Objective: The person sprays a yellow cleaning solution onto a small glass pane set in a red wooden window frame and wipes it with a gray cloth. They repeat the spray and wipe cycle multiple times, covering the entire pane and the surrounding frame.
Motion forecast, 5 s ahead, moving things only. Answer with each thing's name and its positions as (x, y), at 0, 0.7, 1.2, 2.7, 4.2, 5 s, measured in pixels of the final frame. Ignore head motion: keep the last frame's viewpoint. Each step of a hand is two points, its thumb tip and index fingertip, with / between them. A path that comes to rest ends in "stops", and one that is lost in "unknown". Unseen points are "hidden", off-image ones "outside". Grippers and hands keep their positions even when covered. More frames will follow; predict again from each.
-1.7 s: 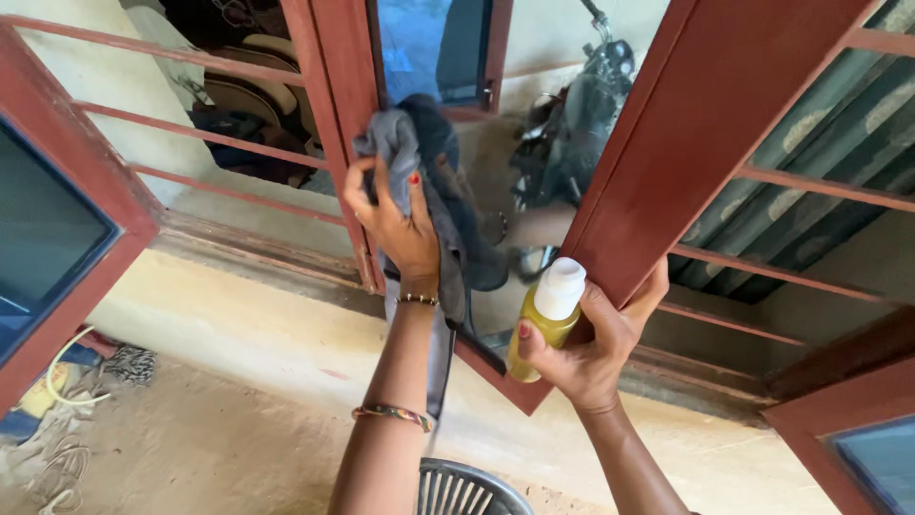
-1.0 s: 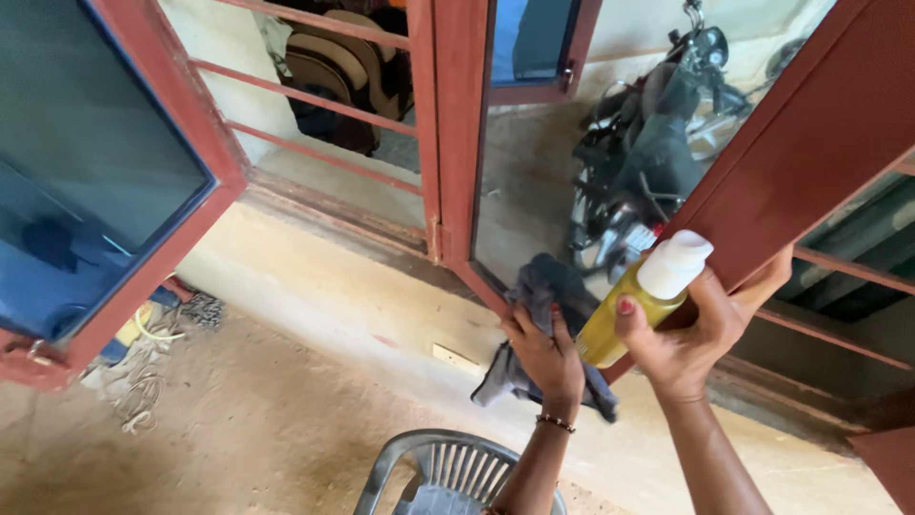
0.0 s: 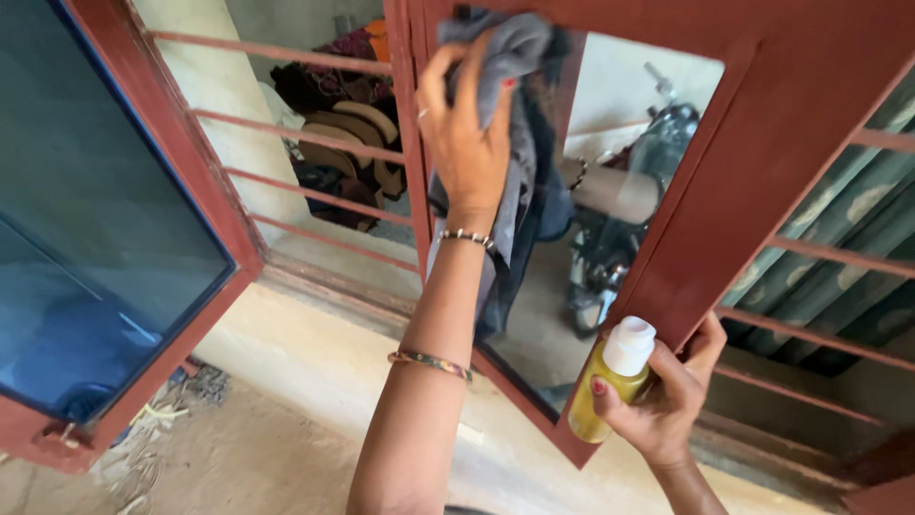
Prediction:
gray cloth: (493, 136) (567, 179) (455, 171) (548, 194) (486, 175) (518, 354)
yellow spray bottle with white cap: (610, 381) (685, 239) (691, 246) (667, 261) (630, 281) (690, 258)
red wooden window shutter with small glass pane: (586, 193) (564, 167) (572, 170) (535, 174) (522, 186) (565, 178)
left hand: (510, 78)/(484, 36) (616, 184)/(641, 108) (453, 89)/(442, 31) (567, 192)/(590, 141) (532, 133)/(509, 94) (532, 333)/(524, 310)
right hand: (594, 378)/(621, 333) (674, 245)/(686, 199) (683, 248)/(697, 211) (650, 258)/(671, 218) (616, 300)/(656, 247) (714, 239)/(718, 214)

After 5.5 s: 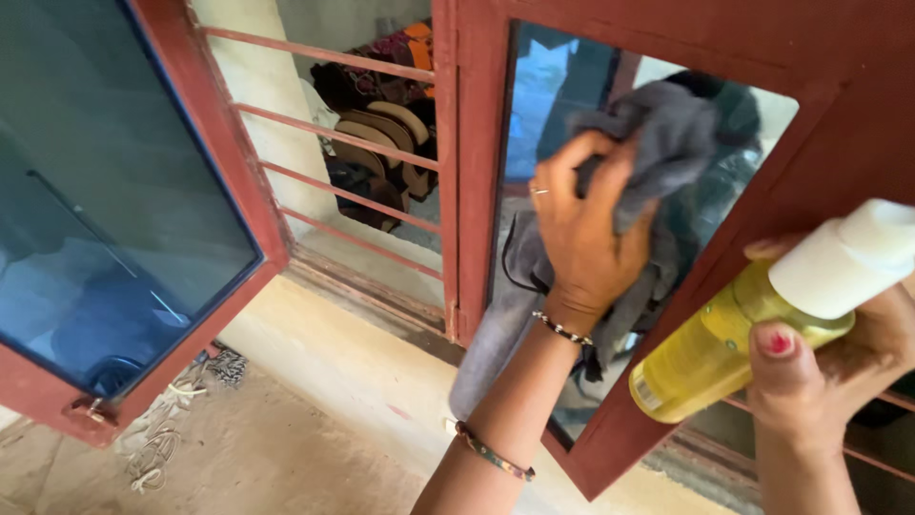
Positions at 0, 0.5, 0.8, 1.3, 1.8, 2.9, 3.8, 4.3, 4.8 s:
gray cloth: (593, 229) (533, 312) (544, 273) (520, 278) (503, 296) (503, 353) (500, 323) (530, 238) (577, 341)
yellow spray bottle with white cap: (765, 312) (766, 308) (730, 309) (752, 329) (709, 316) (752, 325) (749, 357) (756, 352) (792, 348)
red wooden window shutter with small glass pane: (622, 215) (650, 230) (644, 223) (626, 227) (596, 223) (621, 215) (632, 210) (629, 242) (657, 225)
left hand: (655, 193)/(635, 143) (519, 236)/(487, 218) (572, 191)/(544, 164) (519, 207)/(493, 185) (504, 182)/(481, 171) (506, 305)/(484, 294) (513, 294)/(489, 279) (560, 161)/(526, 148) (659, 352)/(654, 314)
right hand: (768, 334)/(784, 278) (754, 319)/(751, 263) (708, 311)/(726, 256) (732, 336)/(740, 267) (684, 315)/(709, 264) (753, 333)/(784, 293) (772, 365)/(791, 311) (761, 357)/(792, 300) (813, 357)/(819, 305)

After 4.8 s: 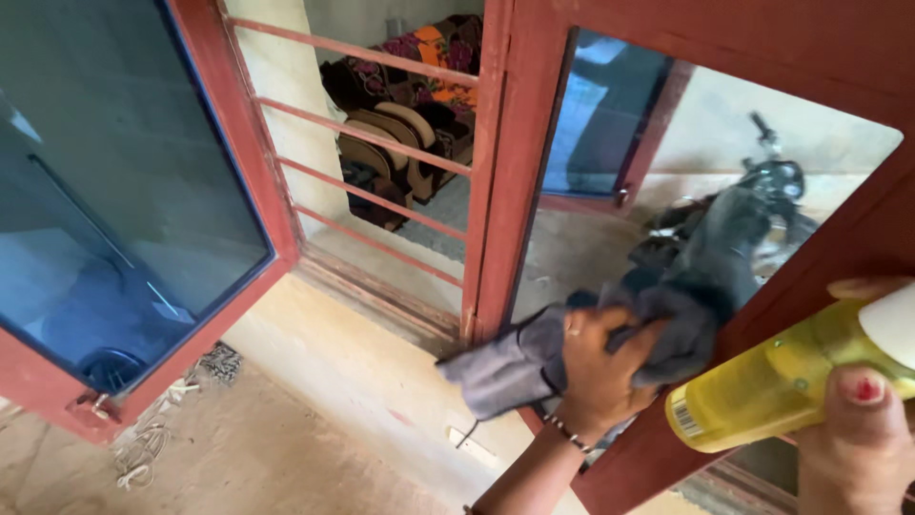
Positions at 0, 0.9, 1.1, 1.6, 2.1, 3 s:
gray cloth: (586, 348) (540, 319) (526, 279) (538, 300) (563, 376) (500, 411)
yellow spray bottle with white cap: (808, 365) (807, 324) (823, 384) (632, 454) (765, 421) (634, 431)
left hand: (669, 362)/(665, 324) (525, 178)/(569, 171) (524, 161)/(566, 151) (511, 198)/(551, 174) (430, 296)/(433, 254) (496, 315)/(484, 281)
right hand: (830, 375)/(836, 323) (821, 330)/(847, 281) (811, 393)/(833, 331) (631, 461)/(603, 396) (787, 417)/(750, 333) (604, 422)/(600, 359)

